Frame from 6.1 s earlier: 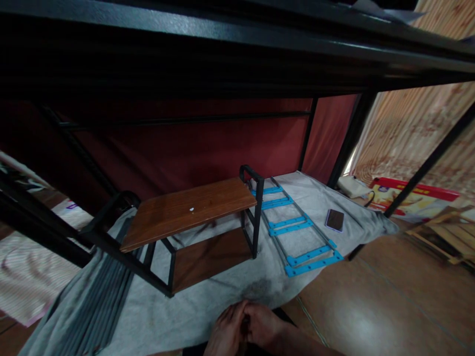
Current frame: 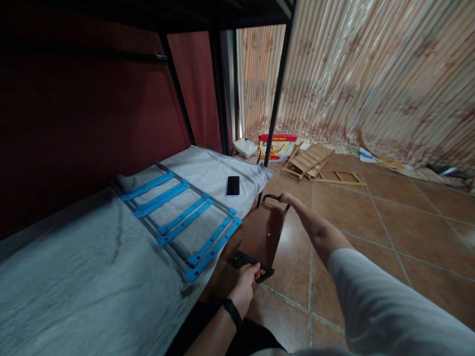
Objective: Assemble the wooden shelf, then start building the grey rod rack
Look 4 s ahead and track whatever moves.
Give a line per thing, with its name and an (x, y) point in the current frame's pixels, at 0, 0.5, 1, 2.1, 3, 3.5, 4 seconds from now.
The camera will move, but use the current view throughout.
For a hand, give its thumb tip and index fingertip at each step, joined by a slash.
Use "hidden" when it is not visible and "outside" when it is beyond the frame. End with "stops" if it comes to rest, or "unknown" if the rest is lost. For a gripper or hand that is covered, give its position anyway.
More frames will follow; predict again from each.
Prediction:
wooden shelf with black metal frame: (263, 235) (265, 234) (263, 238) (265, 241) (255, 247) stops
grey ladder frame with blue crossbars: (180, 215) (180, 215) (180, 215) (180, 215) (175, 218) (170, 221) (147, 246)
left hand: (263, 265)/(259, 269) (265, 262)/(261, 266) (267, 265)/(263, 272) (214, 292)/(215, 303) (171, 271)/(171, 266) (180, 263)/(175, 261) (132, 313)/(130, 305)

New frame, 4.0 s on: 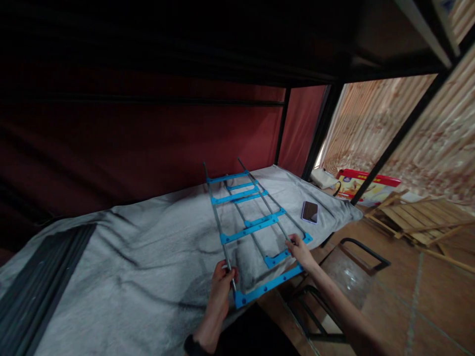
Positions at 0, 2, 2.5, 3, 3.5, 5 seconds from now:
grey ladder frame with blue crossbars: (249, 227) (143, 282) (126, 290) (126, 284) stops
left hand: (237, 269)/(231, 263) (91, 350)/(93, 345) unknown
right hand: (286, 241)/(287, 241) (183, 292)/(192, 285) (171, 300)/(179, 301) (173, 296)/(173, 292) (175, 300)/(172, 296) (177, 290)/(171, 292)

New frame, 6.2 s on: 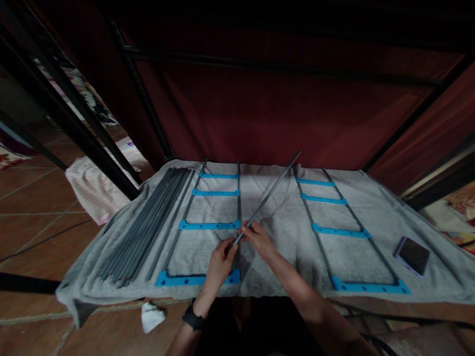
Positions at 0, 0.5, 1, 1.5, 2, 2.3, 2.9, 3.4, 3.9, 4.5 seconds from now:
grey metal rod: (266, 200) (302, 163) (292, 149) (262, 122) (240, 107) (243, 106) (242, 132) (243, 129) (248, 128) (242, 132)
left hand: (234, 245)/(235, 241) (214, 251)/(216, 247) (215, 252)/(218, 247) (216, 253)/(220, 248) (216, 253)/(220, 248) (217, 253)/(220, 249) (216, 254)/(220, 250) (216, 253)/(220, 249) (185, 242)/(188, 238) (159, 252)/(159, 250)
right hand: (243, 226)/(243, 225) (255, 202)/(257, 200) (249, 203)/(249, 201) (237, 205)/(236, 202) (232, 209)/(230, 208) (233, 210)/(231, 211) (228, 210)/(228, 203) (227, 195)/(231, 205) stops

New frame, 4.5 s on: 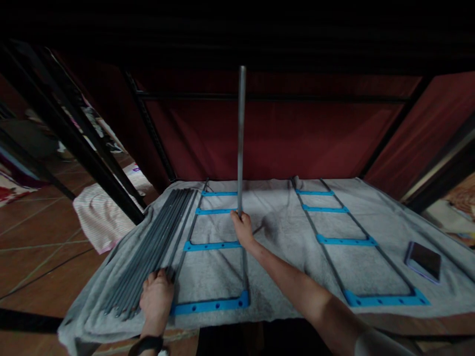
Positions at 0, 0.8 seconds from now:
grey metal rod: (178, 238) (186, 225)

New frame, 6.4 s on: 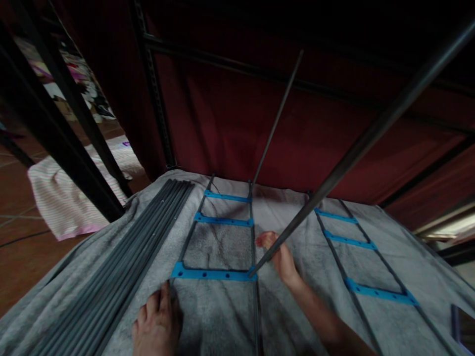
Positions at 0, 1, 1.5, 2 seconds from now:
grey metal rod: (349, 161) (326, 147) (354, 132) (329, 131)
left hand: (170, 304)/(165, 285) (232, 278)/(244, 266) (234, 278)/(245, 267) (230, 280)/(245, 267)
right hand: (275, 235)/(261, 240) (245, 260)/(253, 275) (261, 210)/(264, 222) (256, 201)/(257, 210)

